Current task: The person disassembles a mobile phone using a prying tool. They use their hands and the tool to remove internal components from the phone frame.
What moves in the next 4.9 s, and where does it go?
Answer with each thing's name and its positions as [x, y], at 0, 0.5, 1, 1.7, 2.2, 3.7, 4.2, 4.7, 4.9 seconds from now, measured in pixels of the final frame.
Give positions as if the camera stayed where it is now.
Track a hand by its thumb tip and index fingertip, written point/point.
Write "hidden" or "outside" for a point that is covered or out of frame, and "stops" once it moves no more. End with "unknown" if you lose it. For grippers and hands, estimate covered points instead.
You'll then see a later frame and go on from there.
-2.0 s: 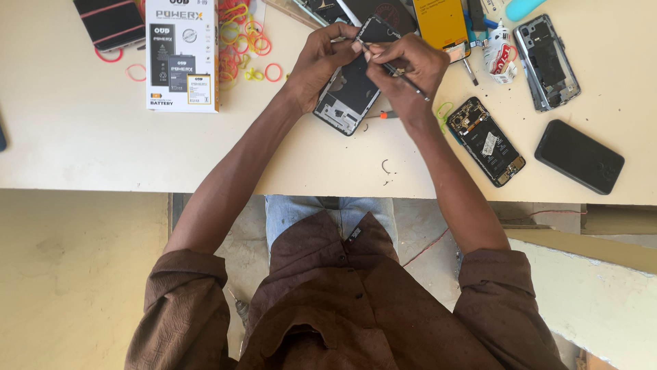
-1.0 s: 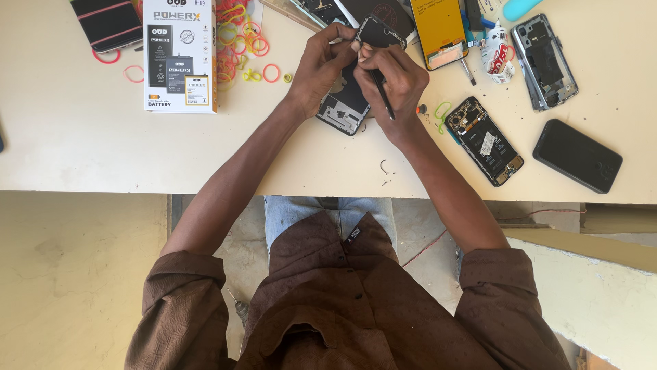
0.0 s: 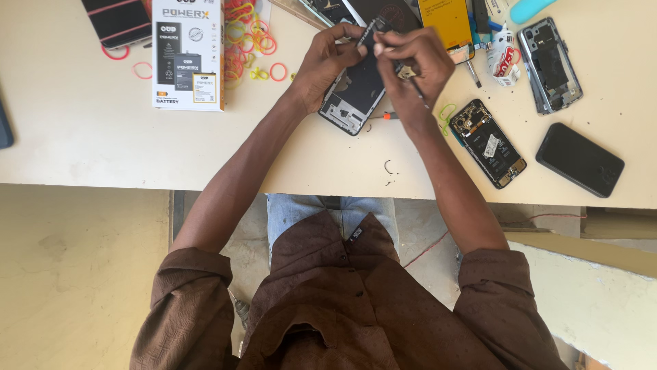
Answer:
black and silver phone frame: [361, 79] [361, 93] [352, 93] [352, 89] [355, 87] stops
thin black metal prying tool: [404, 72] [404, 76] [394, 71] [407, 69] [439, 58] [403, 67] [389, 81] [401, 70] [399, 72]
left hand: [363, 53]/[366, 41] [364, 78]/[378, 56] [362, 69]/[368, 61] [361, 64]/[374, 56] [358, 64]/[371, 48] [366, 52]/[369, 42] stops
right hand: [379, 41]/[385, 49] [375, 59]/[376, 45] [377, 55]/[379, 50] [390, 48]/[392, 46] [449, 54]/[437, 27] [377, 56]/[386, 56] [372, 60]/[377, 65] [375, 57]/[386, 62] [374, 57]/[385, 61]

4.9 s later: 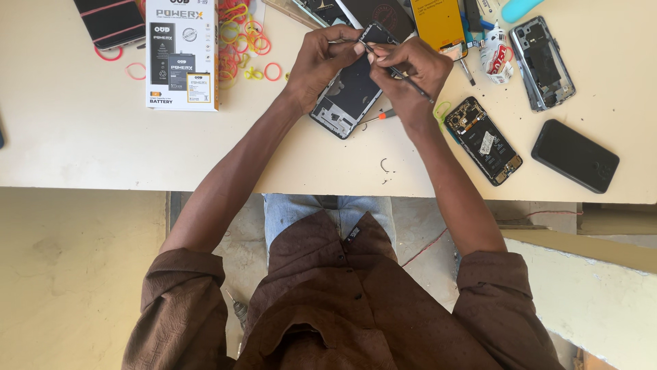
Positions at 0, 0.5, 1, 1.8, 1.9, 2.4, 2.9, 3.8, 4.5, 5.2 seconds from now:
black and silver phone frame: [354, 82] [354, 80] [358, 79] [356, 91] [356, 96] [355, 102] [352, 99] [351, 99] [350, 96] [351, 90]
thin black metal prying tool: [396, 72] [383, 80] [382, 81] [408, 70] [406, 71] [396, 72] [396, 72] [402, 71] [422, 63] [414, 60]
left hand: [362, 48]/[367, 43] [362, 46]/[365, 43] [361, 43]/[365, 38] [367, 66]/[378, 52] [366, 74]/[374, 60] [368, 82]/[369, 74] [367, 77]/[370, 67] [366, 74]/[372, 57] [364, 72]/[371, 57] [367, 66]/[374, 46]
right hand: [371, 56]/[382, 61] [367, 58]/[375, 65] [365, 58]/[370, 63] [376, 46]/[375, 27] [373, 57]/[371, 44] [378, 68]/[373, 56] [376, 64]/[377, 57] [377, 62]/[386, 53] [403, 45]/[402, 44] [386, 56]/[401, 50]

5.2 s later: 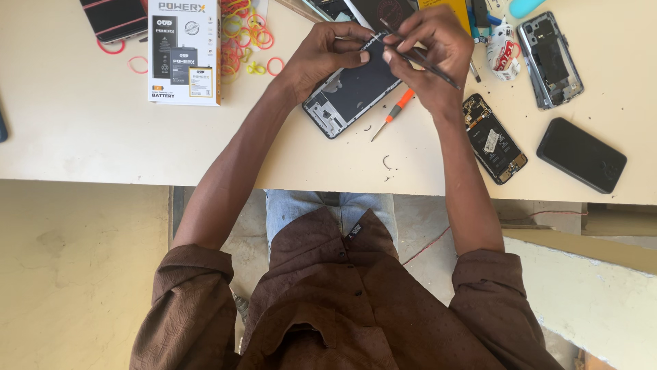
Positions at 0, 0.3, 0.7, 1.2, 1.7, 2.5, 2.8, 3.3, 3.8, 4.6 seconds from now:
thin black metal prying tool: [418, 56] [410, 66] [409, 65] [392, 77] [407, 70] [391, 77] [398, 71] [408, 63] [393, 77] [397, 75]
left hand: [369, 61]/[377, 41] [370, 54]/[376, 39] [373, 50]/[376, 44] [365, 47]/[365, 46] [370, 50]/[374, 39] [367, 44]/[369, 39] [369, 45]/[370, 39] [369, 49]/[371, 44] [367, 42]/[370, 41] [365, 42]/[369, 42]
right hand: [389, 51]/[404, 46] [383, 52]/[394, 52] [383, 52]/[391, 51] [377, 57]/[384, 59] [385, 56]/[394, 59] [374, 57]/[380, 60] [377, 57]/[386, 61] [382, 49]/[393, 53] [373, 53]/[382, 56] [373, 50]/[381, 55]

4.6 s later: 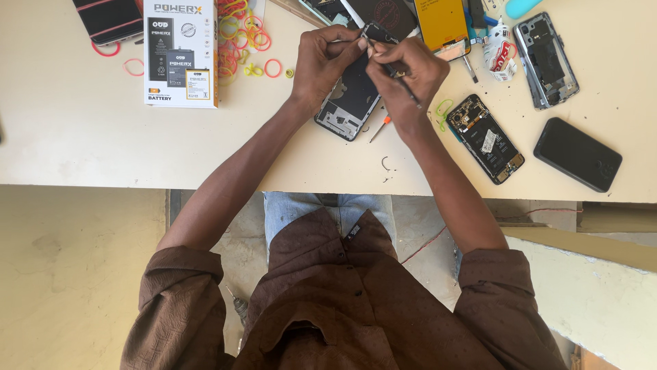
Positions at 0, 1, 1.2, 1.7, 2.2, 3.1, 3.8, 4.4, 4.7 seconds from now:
black and silver phone frame: [356, 82] [357, 80] [357, 82] [352, 100] [342, 98] [342, 90] stops
thin black metal prying tool: [395, 75] [381, 76] [384, 77] [407, 66] [387, 68] [427, 48] [401, 69] [397, 71] [385, 82]
left hand: [363, 43]/[367, 43] [362, 38]/[363, 32] [361, 40]/[357, 24] [368, 71]/[365, 62] [363, 72]/[362, 62] [359, 59]/[363, 45] [359, 58]/[364, 38] [360, 54]/[361, 42] [359, 50]/[361, 38]
right hand: [372, 50]/[379, 55] [364, 57]/[369, 59] [367, 56]/[374, 59] [375, 54]/[372, 44] [368, 57]/[373, 53] [450, 42]/[424, 31] [373, 60]/[384, 57] [373, 55]/[382, 60] [365, 57]/[374, 66]

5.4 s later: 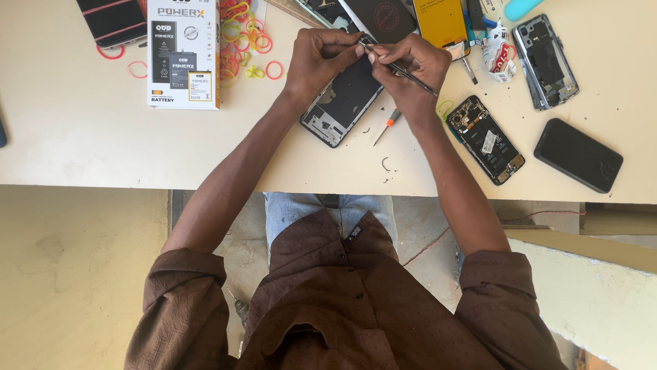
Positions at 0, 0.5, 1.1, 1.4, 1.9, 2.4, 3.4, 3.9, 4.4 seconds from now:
black and silver phone frame: [345, 91] [347, 92] [345, 91] [346, 93] [347, 91] [346, 92] [344, 110] stops
thin black metal prying tool: [399, 69] [382, 83] [396, 74] [389, 79] [381, 80] [390, 77] [394, 67] [397, 69] [409, 71]
left hand: [361, 50]/[363, 37] [359, 47]/[361, 38] [359, 49]/[361, 39] [359, 52]/[361, 38] [359, 50]/[361, 35] [358, 51]/[358, 37] [364, 77]/[362, 67] [367, 78]/[370, 66] [366, 76]/[369, 60]
right hand: [371, 53]/[383, 58] [366, 57]/[372, 65] [369, 58]/[379, 62] [369, 56]/[378, 62] [364, 55]/[371, 60] [368, 57]/[376, 61] [375, 66]/[375, 60] [373, 68]/[379, 59] [384, 55]/[393, 56]

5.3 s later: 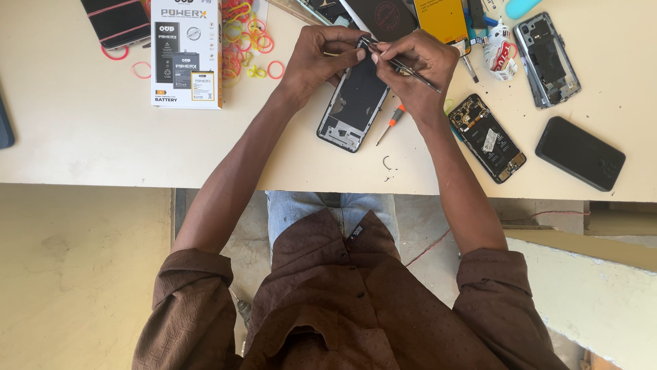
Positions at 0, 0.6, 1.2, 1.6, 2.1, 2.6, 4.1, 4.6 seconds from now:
thin black metal prying tool: [401, 67] [404, 65] [380, 77] [372, 79] [392, 66] [381, 72] [393, 74] [408, 63]
left hand: [363, 54]/[367, 39] [363, 54]/[367, 42] [356, 46]/[355, 31] [352, 45]/[353, 30] [357, 45]/[357, 31] [354, 44]/[357, 34] [360, 46]/[355, 31] [368, 62]/[370, 47]
right hand: [375, 55]/[384, 53] [376, 54]/[385, 53] [363, 56]/[370, 59] [357, 60]/[362, 62] [366, 51]/[375, 54] [361, 51]/[367, 55] [371, 38]/[375, 42] [376, 45]/[373, 35]

